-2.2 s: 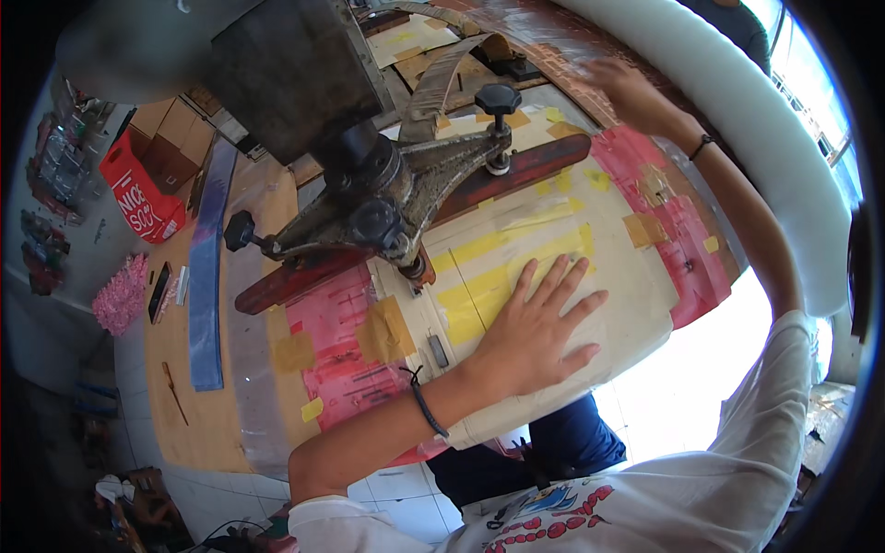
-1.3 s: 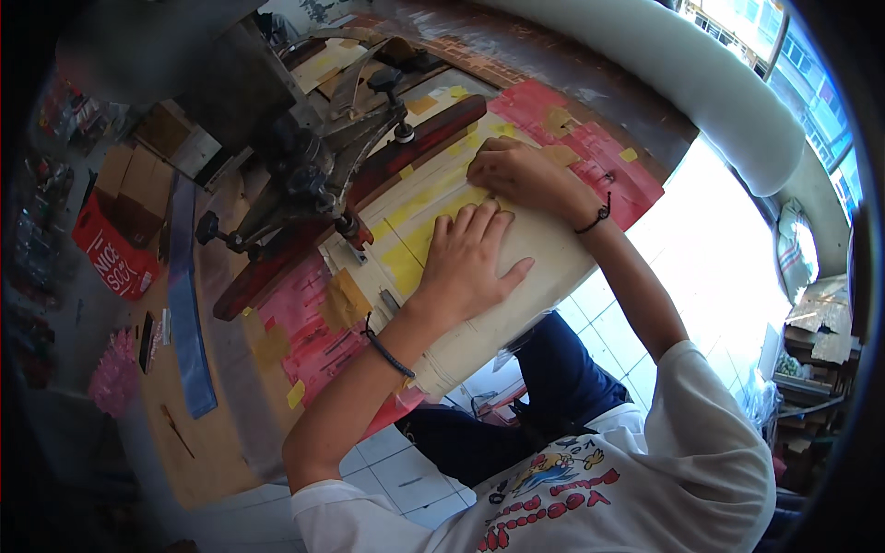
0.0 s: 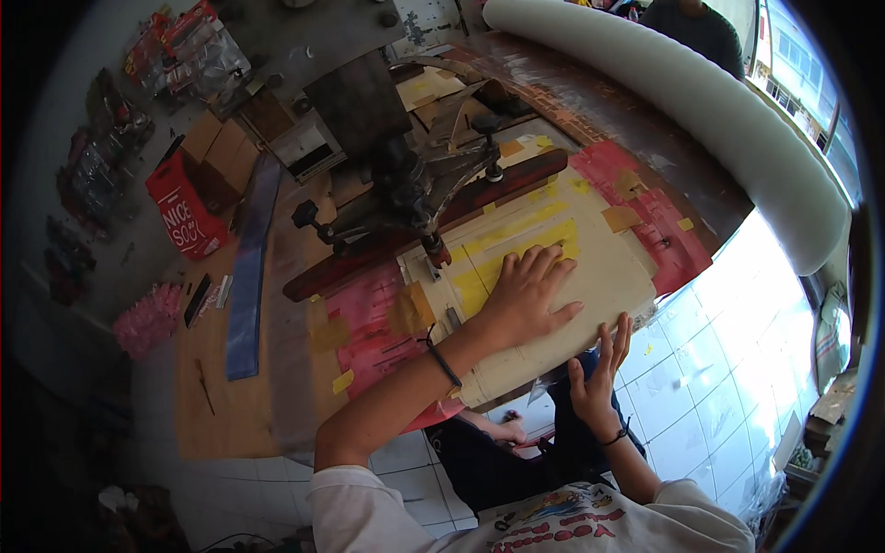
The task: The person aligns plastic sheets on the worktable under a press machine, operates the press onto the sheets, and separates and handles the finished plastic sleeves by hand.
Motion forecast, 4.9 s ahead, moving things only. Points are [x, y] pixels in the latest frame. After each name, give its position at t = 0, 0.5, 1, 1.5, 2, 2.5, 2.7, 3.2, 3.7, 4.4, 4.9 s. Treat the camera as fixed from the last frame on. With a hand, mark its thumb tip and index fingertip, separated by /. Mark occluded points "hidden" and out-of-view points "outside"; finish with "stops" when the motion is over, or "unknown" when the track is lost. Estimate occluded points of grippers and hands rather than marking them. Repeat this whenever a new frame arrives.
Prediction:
clear plastic sheet: [560, 311] [557, 329] [560, 340] [529, 359] [634, 409] [632, 306] [565, 377] [539, 379] [531, 357] [515, 308] [507, 309]
left hand: [577, 308]/[569, 261] [578, 309]/[568, 261] [573, 303]/[564, 256] [563, 300]/[588, 286] outside [504, 460]/[501, 442] [529, 472]/[532, 436] [489, 359]/[495, 314] [479, 316]/[478, 279] [512, 341]/[496, 307] [512, 335]/[488, 299]
right hand: [568, 359]/[600, 322] [517, 408]/[521, 405] [506, 430]/[507, 417] [527, 381]/[522, 371] [739, 373]/[738, 344] [703, 309]/[713, 257] [604, 357]/[588, 327] [579, 408]/[539, 382] [560, 396]/[536, 373] [511, 304]/[495, 285] [494, 292]/[485, 264]

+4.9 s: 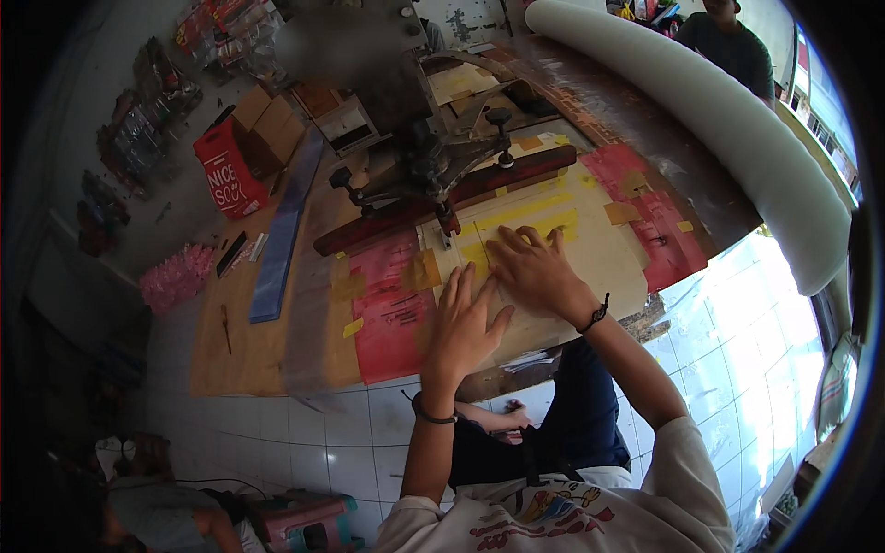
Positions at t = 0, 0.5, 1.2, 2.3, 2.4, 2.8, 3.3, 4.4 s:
left hand: [509, 307]/[491, 272] [501, 294]/[487, 260] [499, 290]/[481, 257] [501, 290]/[480, 265] [502, 290]/[482, 264] [503, 290]/[482, 263] [499, 289]/[479, 262] [487, 287]/[471, 264]
right hand: [498, 266]/[494, 241] [496, 262]/[491, 235] [493, 265]/[491, 233] [518, 238]/[507, 240] [520, 237]/[510, 241] [566, 271]/[549, 278] [537, 269]/[516, 250] [482, 246]/[476, 224]

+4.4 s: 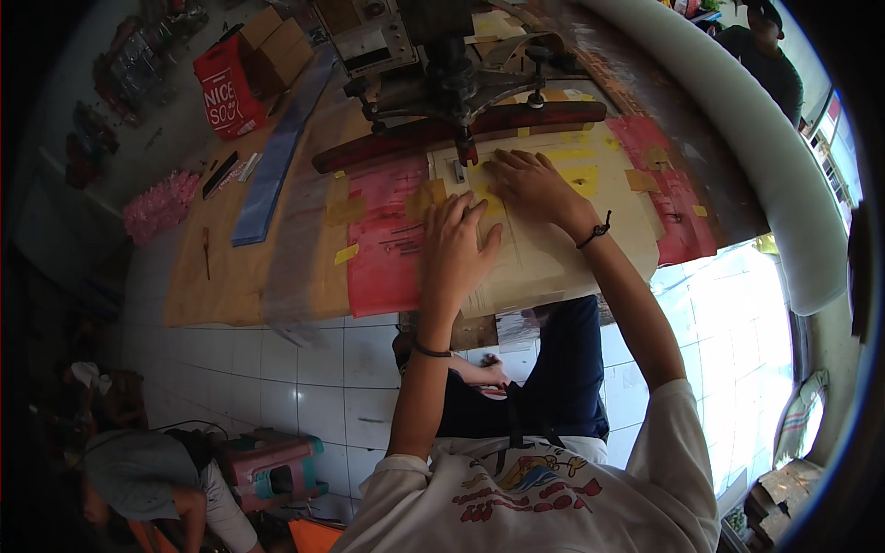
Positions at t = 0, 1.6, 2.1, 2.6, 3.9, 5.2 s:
right hand: [494, 186]/[489, 164] [481, 158]/[480, 142] [499, 176]/[493, 154] unknown

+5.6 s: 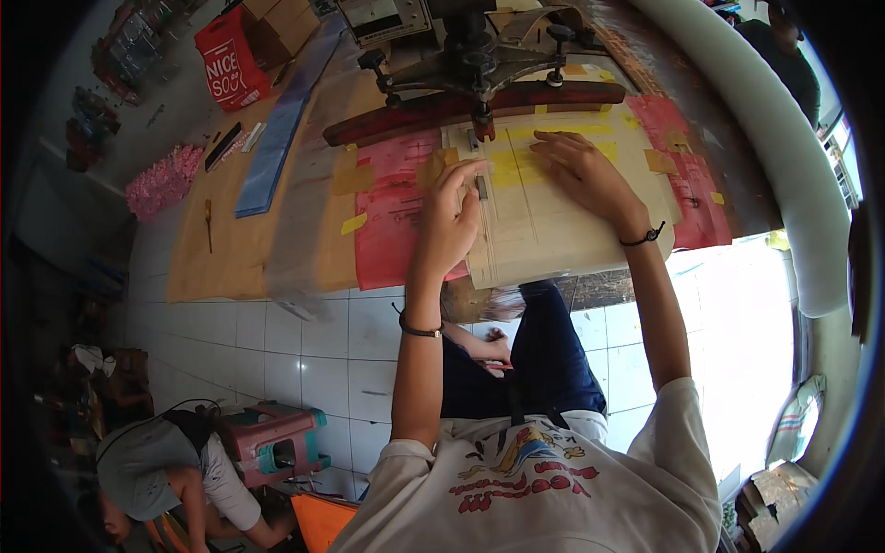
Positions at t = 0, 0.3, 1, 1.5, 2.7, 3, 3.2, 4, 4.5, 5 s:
left hand: [478, 195]/[484, 166] [494, 239]/[482, 193] [503, 270]/[488, 206] [503, 252]/[489, 209] unknown
right hand: [550, 166]/[539, 146] [556, 204]/[549, 182] [555, 196]/[549, 178] stops

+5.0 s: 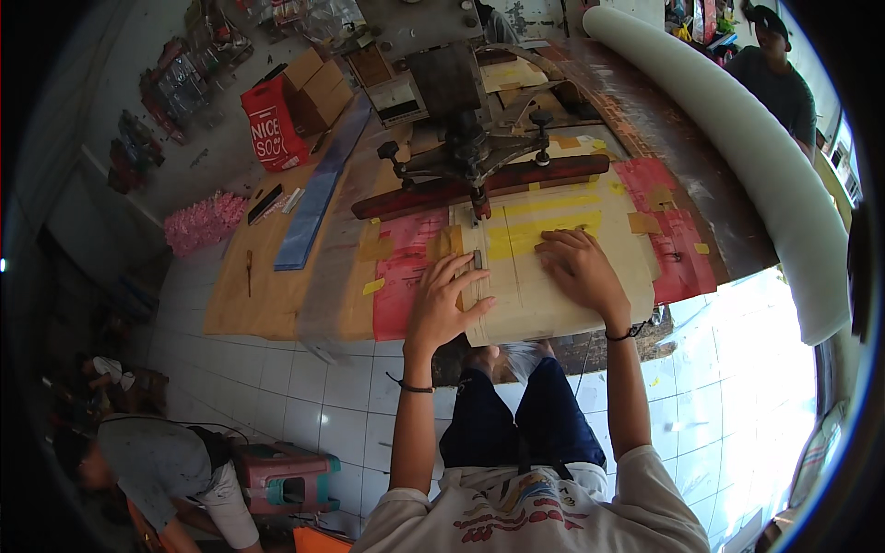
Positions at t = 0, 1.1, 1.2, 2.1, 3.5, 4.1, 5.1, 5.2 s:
left hand: [490, 301]/[485, 272] [486, 444]/[499, 433] [401, 474]/[434, 397] outside [296, 497]/[238, 411] [360, 374]/[340, 286] [437, 260]/[439, 246] [442, 264]/[442, 248]

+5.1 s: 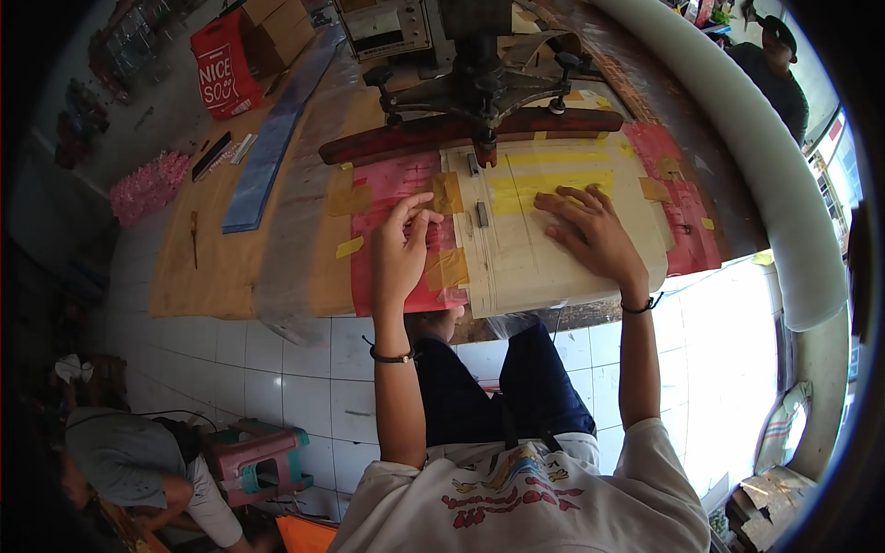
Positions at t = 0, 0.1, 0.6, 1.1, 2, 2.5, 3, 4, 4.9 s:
left hand: [426, 213]/[427, 196] [432, 218]/[431, 199] [479, 253]/[470, 216] [474, 247]/[473, 210] [504, 270]/[502, 232] [499, 264]/[497, 232] [515, 198]/[508, 161] [484, 180]/[490, 179] [530, 304]/[526, 254]
right hand: [550, 230]/[542, 204] [550, 229]/[541, 203] [524, 220]/[519, 196] [520, 220]/[516, 193] [538, 247]/[532, 228] [535, 195]/[540, 177] [539, 192]/[554, 131] [540, 191]/[534, 185] [539, 180]/[535, 166]

